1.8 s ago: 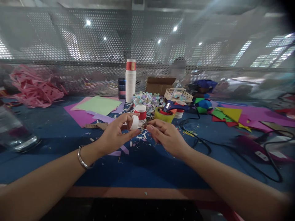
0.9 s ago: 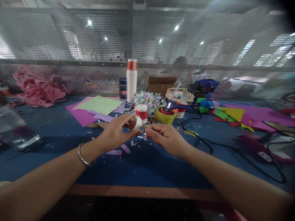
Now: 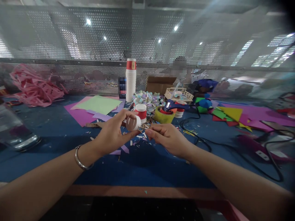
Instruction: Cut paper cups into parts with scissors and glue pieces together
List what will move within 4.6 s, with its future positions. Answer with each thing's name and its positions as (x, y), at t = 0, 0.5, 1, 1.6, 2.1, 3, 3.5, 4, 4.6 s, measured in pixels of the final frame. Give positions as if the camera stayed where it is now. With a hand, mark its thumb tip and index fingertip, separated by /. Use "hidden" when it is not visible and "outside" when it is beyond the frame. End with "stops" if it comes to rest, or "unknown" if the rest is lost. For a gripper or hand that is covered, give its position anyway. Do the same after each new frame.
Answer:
white paper cup base: (134, 123) (131, 120) (135, 125) (136, 123) (138, 137) (139, 140) (139, 139) stops
left hand: (139, 131)/(135, 121) (136, 129)/(131, 119) (139, 135)/(136, 126) (135, 131)/(137, 128) (140, 133)/(137, 138) (145, 136)/(143, 141) (146, 136)/(143, 140) (146, 140)/(144, 137) (145, 138)/(142, 136)
right hand: (145, 130)/(154, 142) (144, 128)/(151, 140) (145, 127)/(151, 141) (146, 129)/(154, 141) (143, 134)/(149, 134) (142, 134)/(147, 136) (143, 133)/(148, 136) (145, 130)/(148, 133) (144, 131)/(145, 132)

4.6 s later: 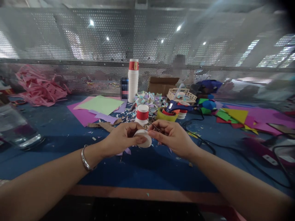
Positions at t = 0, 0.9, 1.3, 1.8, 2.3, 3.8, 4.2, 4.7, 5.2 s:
white paper cup base: (143, 139) (139, 131) (140, 133) (139, 132) (132, 127) (137, 133) (137, 134) (136, 136) (138, 138)
dark-handled scissors: (157, 128) (154, 133) (155, 134) (157, 126) (149, 128) (150, 128) (151, 129) (151, 130) (150, 127)
left hand: (147, 140)/(144, 137) (142, 135)/(139, 134) (143, 137)/(139, 137) (143, 133)/(139, 130) (135, 131)/(133, 129) (144, 129)/(145, 131) (145, 130)/(145, 133) (144, 131)/(145, 136) (146, 135)/(145, 138)
right hand: (147, 132)/(148, 133) (148, 140)/(149, 133) (149, 140)/(151, 136) (150, 129)/(153, 127) (146, 133)/(149, 138) (148, 133)/(150, 136) (149, 133)/(150, 137) (149, 135)/(150, 138) (150, 131)/(152, 132)

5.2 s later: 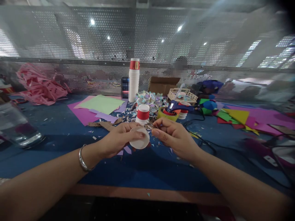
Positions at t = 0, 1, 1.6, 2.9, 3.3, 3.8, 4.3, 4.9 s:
white paper cup base: (139, 138) (140, 142) (142, 136) (137, 127) (136, 127) (136, 130) (137, 127) (137, 127)
left hand: (147, 134)/(146, 138) (148, 146)/(144, 142) (146, 152)/(146, 127) (141, 138)/(139, 121) (141, 138)/(139, 122) (141, 140)/(139, 125) (143, 135)/(140, 122) (141, 136)/(143, 121)
right hand: (151, 130)/(153, 131) (146, 137)/(149, 138) (151, 131)/(149, 130) (145, 136)/(149, 142) (145, 136)/(149, 142) (145, 137)/(149, 143) (146, 136)/(150, 141) (147, 133)/(152, 141)

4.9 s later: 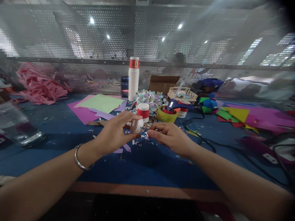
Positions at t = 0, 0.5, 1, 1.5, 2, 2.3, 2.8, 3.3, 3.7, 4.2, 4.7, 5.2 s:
white paper cup base: (136, 125) (136, 125) (138, 145) (138, 152) (139, 143) (138, 134) (139, 137) (139, 139) (139, 137) (138, 137) (139, 138) (140, 140)
dark-handled scissors: (151, 128) (151, 128) (153, 135) (153, 138) (154, 131) (153, 135) (154, 138) stops
left hand: (140, 135)/(143, 119) (139, 131)/(142, 119) (142, 146)/(139, 149) (143, 156)/(144, 156) (142, 146)/(140, 148) (142, 139)/(135, 143) (142, 141)/(133, 145) (145, 145)/(135, 149) (144, 144)/(138, 146) (145, 143)/(137, 146) (145, 143)/(138, 146) (147, 144)/(139, 148)
right hand: (146, 132)/(152, 140) (146, 132)/(153, 139) (142, 140)/(147, 140) (141, 147)/(148, 146) (146, 136)/(150, 140) (146, 138)/(149, 140) (146, 143)/(154, 144) (146, 143)/(157, 146) (144, 142)/(153, 144) (147, 139)/(151, 144) (147, 140)/(156, 146) (146, 140)/(155, 145)

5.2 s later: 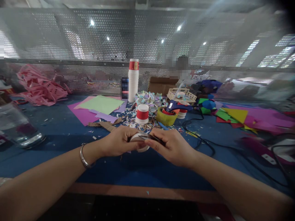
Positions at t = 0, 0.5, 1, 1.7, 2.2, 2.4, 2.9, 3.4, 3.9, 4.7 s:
white paper cup base: (140, 141) (140, 143) (140, 137) (141, 137) (141, 140) (139, 138) (135, 141) (135, 142) (132, 128) (139, 129)
dark-handled scissors: (153, 138) (153, 139) (151, 131) (149, 130) (155, 129) (155, 130) (148, 141) (147, 142) (158, 126) (155, 133)
left hand: (146, 145)/(139, 149) (147, 146)/(137, 149) (146, 134)/(142, 141) (146, 134)/(138, 142) (147, 136)/(144, 145) (146, 136)/(143, 139) (146, 146)/(142, 144) (140, 146)/(137, 146) (141, 124)/(139, 127) (144, 132)/(144, 131)
right hand: (146, 141)/(155, 146) (145, 141)/(154, 147) (147, 134)/(157, 142) (146, 133)/(156, 142) (147, 132)/(152, 136) (147, 135)/(150, 139) (148, 147)/(147, 147) (148, 147)/(152, 148) (150, 128)/(152, 127) (147, 135)/(154, 138)

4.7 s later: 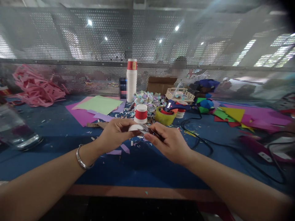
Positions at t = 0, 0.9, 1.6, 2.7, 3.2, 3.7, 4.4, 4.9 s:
white paper cup base: (137, 129) (140, 135) (135, 125) (142, 135) (140, 145) stops
smaller white paper cup base: hidden hidden hidden (130, 130) (128, 136) stops
dark-handled scissors: (153, 133) (153, 132) (153, 134) (153, 139) (145, 132) (146, 129) (154, 133) (158, 133)
left hand: (142, 133)/(142, 132) (143, 135)/(143, 137) (137, 130)/(137, 118) (132, 136)/(131, 125) (130, 142)/(124, 131) (134, 126)/(130, 130) (113, 115)/(114, 116) (106, 131)/(110, 127)
right hand: (145, 135)/(152, 138) (147, 135)/(156, 141) (149, 135)/(154, 136) (146, 137)/(146, 142) (147, 136)/(153, 144) (149, 127)/(148, 134) (154, 136)/(155, 138) (158, 126)/(161, 128)

